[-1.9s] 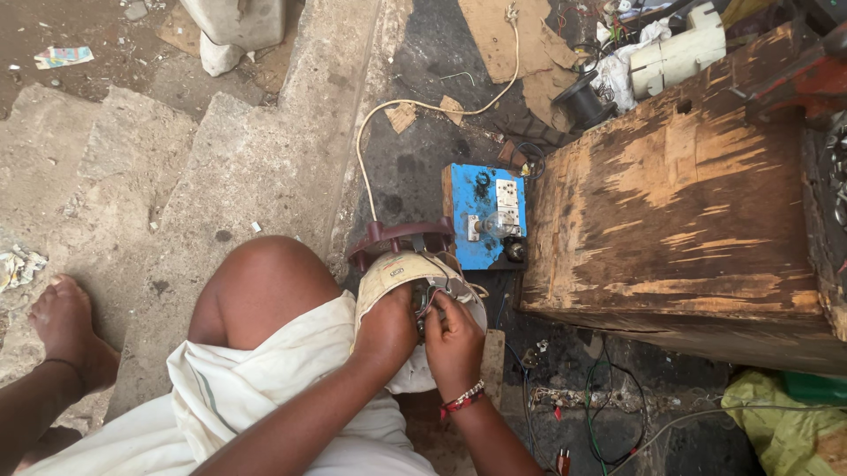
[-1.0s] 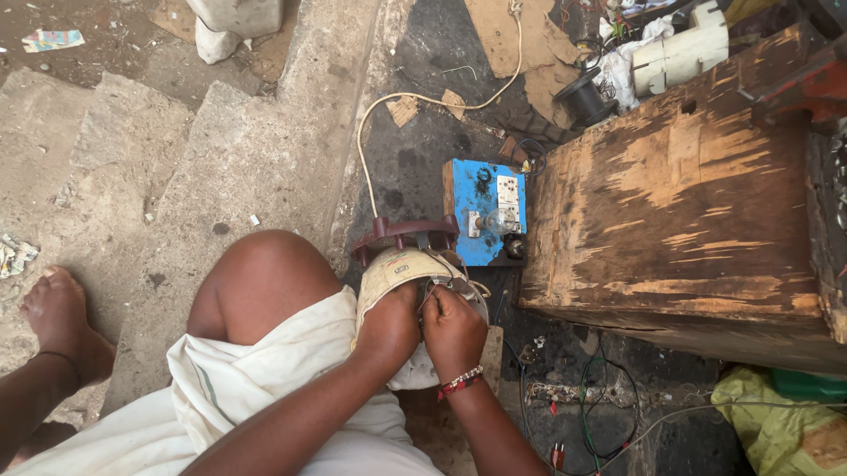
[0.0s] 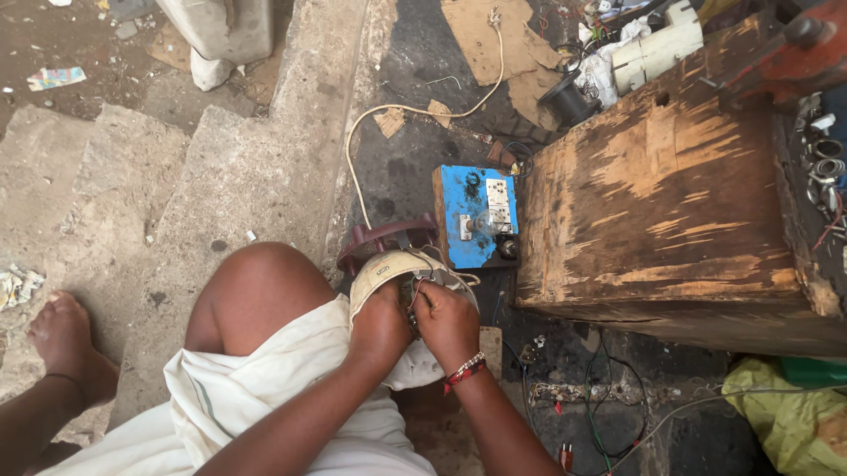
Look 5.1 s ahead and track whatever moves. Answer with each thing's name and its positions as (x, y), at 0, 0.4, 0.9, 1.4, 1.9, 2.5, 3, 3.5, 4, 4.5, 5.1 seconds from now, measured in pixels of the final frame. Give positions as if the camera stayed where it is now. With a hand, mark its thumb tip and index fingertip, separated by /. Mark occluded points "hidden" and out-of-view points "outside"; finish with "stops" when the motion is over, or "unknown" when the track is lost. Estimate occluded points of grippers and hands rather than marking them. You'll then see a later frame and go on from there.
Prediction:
cream mixer grinder housing with maroon base: (401, 271) (400, 271) (399, 275) (405, 286) (410, 291) (414, 288) stops
left hand: (402, 301)/(396, 290) (398, 304)/(393, 289) (398, 317)/(390, 284) (401, 330)/(402, 316) (408, 342)/(413, 327) (412, 338)/(416, 326) (414, 332)/(416, 325) (413, 323)/(410, 319) stops
right hand: (418, 295)/(417, 285) (415, 298)/(414, 285) (413, 308)/(417, 292) (426, 319)/(430, 305) (435, 313)/(436, 314) (434, 309)/(437, 317) (441, 313)/(439, 303) (436, 319)/(436, 307) (428, 320)/(432, 304) (428, 328)/(435, 303) (426, 328)/(432, 302)

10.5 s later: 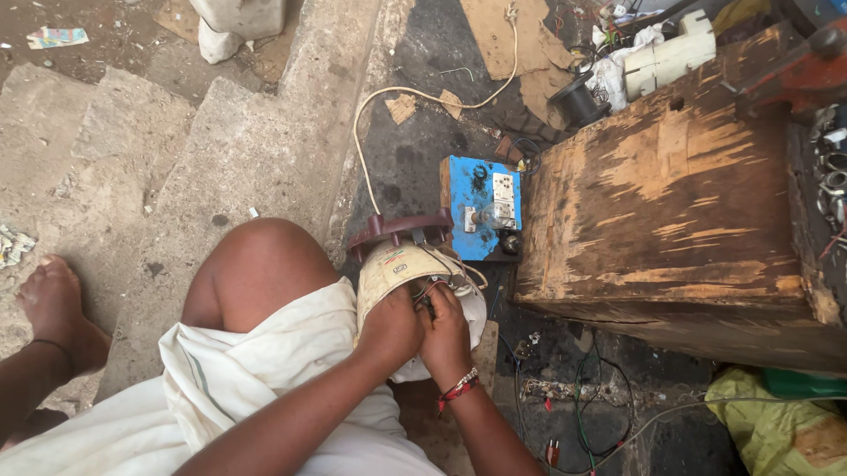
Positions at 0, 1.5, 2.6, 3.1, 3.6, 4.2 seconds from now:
left hand: (415, 306)/(407, 286) (413, 307)/(407, 289) (401, 308)/(394, 291) (396, 308)/(392, 295) stops

